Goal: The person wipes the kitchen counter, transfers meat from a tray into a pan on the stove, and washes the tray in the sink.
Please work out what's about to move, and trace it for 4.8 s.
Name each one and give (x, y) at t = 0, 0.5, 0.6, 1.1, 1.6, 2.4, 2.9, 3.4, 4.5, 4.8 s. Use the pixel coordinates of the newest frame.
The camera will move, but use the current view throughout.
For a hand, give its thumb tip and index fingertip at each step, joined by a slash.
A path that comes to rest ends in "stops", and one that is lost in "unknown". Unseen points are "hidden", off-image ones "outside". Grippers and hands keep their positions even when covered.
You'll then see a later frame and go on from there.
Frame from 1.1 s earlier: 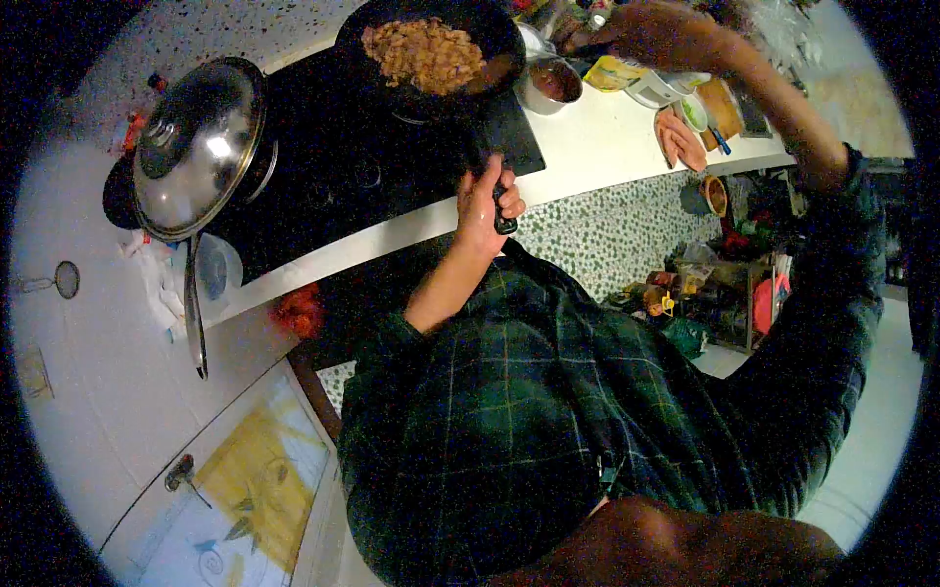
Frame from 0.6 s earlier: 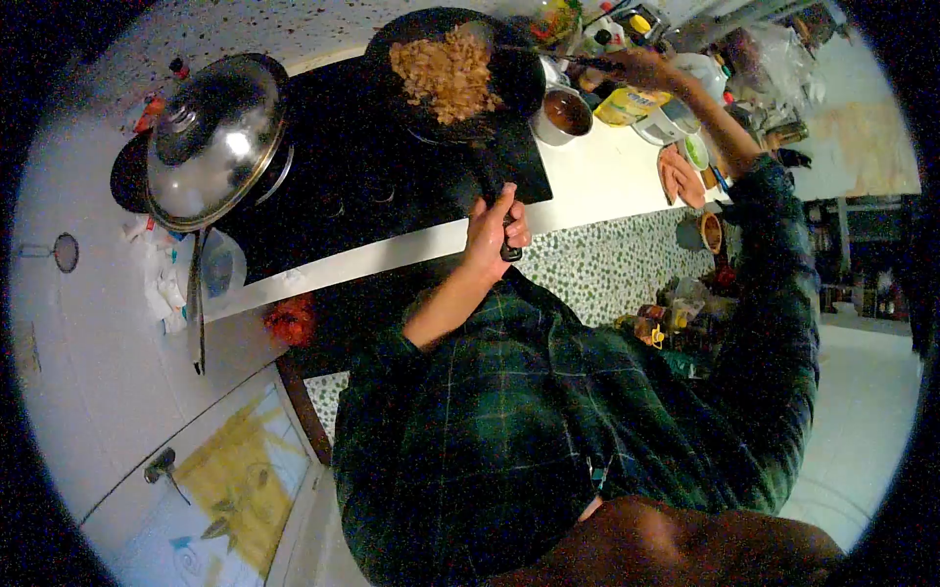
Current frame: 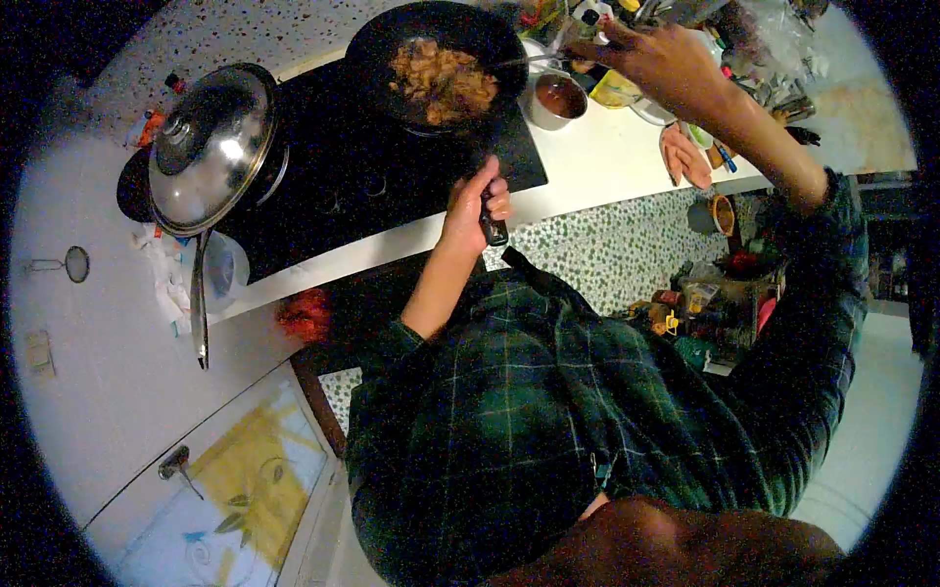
black wok with long handle: (436, 68) (458, 45) (451, 69) (468, 76) (448, 63) (438, 70) stops
long metal ladle with black handle: (529, 59) (593, 31) (627, 40) (616, 79) (516, 91) (516, 73) (499, 34) (540, 74) (504, 55) (485, 59)
browned meat pieces: (442, 81) (468, 57) (451, 38) (469, 89) (447, 75) (438, 76) (433, 75) (442, 89) (429, 71) (424, 73)
left hand: (487, 161)/(490, 180) (468, 164)/(467, 191) (447, 204)/(458, 231) (486, 187)/(475, 204) (474, 164)/(466, 190) (476, 164)/(468, 188) (478, 166)/(471, 187) (478, 166)/(469, 185) (481, 166)/(474, 181) (481, 167)/(477, 181)
right hand: (631, 65)/(583, 47) (683, 143)/(681, 109) (696, 157)/(696, 123) (674, 179)/(669, 145) (600, 138)/(563, 106) (563, 99)/(543, 77) (554, 52)/(536, 39) (639, 81)/(599, 66) (586, 66)/(563, 46) (559, 70)/(527, 53)

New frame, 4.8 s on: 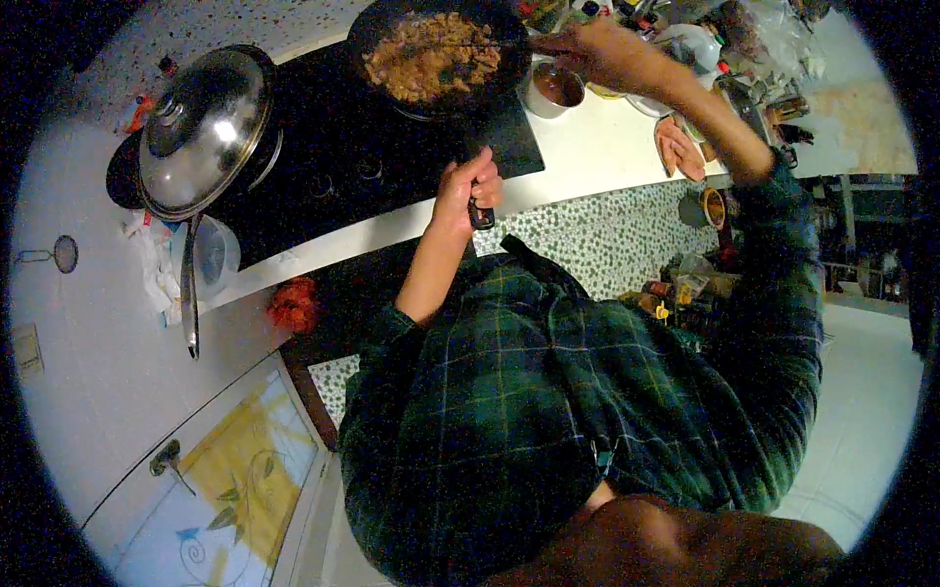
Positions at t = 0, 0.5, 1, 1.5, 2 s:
long metal ladle with black handle: (492, 45) (545, 25) (487, 27) (543, 61) (547, 78)
browned meat pieces: (430, 57) (436, 54) (429, 64) (454, 69) (448, 59)
right hand: (566, 59)/(533, 42) (636, 48)/(611, 33) (552, 37)/(526, 17) (628, 71)/(596, 53) (634, 115)/(606, 87)

